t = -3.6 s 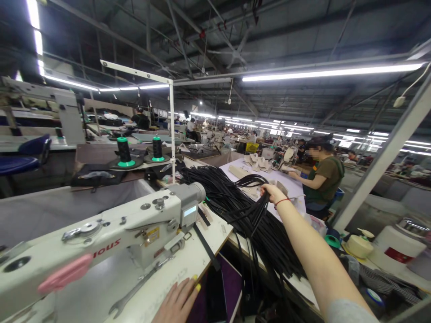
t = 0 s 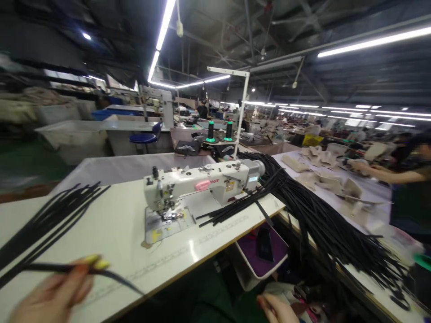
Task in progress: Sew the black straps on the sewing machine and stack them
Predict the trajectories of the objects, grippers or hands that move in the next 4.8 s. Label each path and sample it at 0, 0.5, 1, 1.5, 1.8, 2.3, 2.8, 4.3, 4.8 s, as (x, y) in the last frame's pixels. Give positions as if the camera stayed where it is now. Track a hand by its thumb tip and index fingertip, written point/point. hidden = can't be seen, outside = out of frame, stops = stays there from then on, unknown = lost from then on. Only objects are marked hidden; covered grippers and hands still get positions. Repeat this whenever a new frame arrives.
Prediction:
pink thread snips: hidden (176, 261) (170, 235) (169, 232) (168, 231) (171, 239) (170, 237) hidden (177, 243)
black strap: hidden (164, 249) (164, 242) (165, 242) (164, 242) (165, 241) (164, 241) (150, 177) (129, 193)

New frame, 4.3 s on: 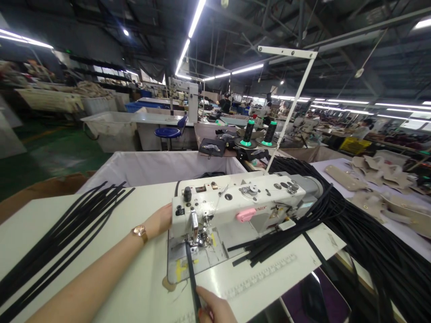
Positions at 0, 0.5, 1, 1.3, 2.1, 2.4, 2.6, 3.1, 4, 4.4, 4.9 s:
pink thread snips: hidden (213, 306) (204, 304) (183, 276) (170, 250) (167, 270) (158, 306) outside outside outside outside
black strap: (177, 190) (153, 208) (148, 213) (149, 216) (147, 220) (142, 222) (123, 242) outside outside (123, 308) (116, 318)
black strap: hidden (203, 284) (202, 279) (195, 264) stops
left hand: (182, 217)/(184, 213) (171, 229)/(174, 221) (171, 240)/(172, 233) (170, 237)/(168, 240) (163, 242)/(157, 251) (152, 253)/(154, 241) (111, 295)/(123, 293) outside outside outside outside

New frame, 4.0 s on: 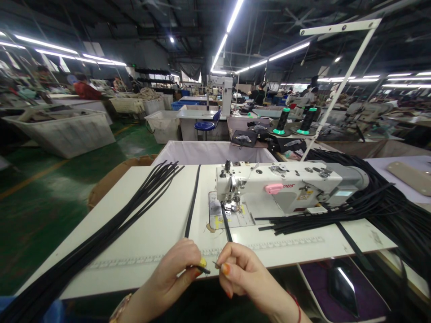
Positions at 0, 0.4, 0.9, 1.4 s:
pink thread snips: (218, 266) (213, 255) (214, 256) (213, 259)
left hand: (197, 268)/(201, 271) (196, 258)/(201, 249) (201, 261)/(206, 253) (201, 265)/(206, 254)
right hand: (224, 265)/(220, 267) (218, 263)/(216, 257) (216, 263)/(214, 256) (215, 266)/(212, 257)

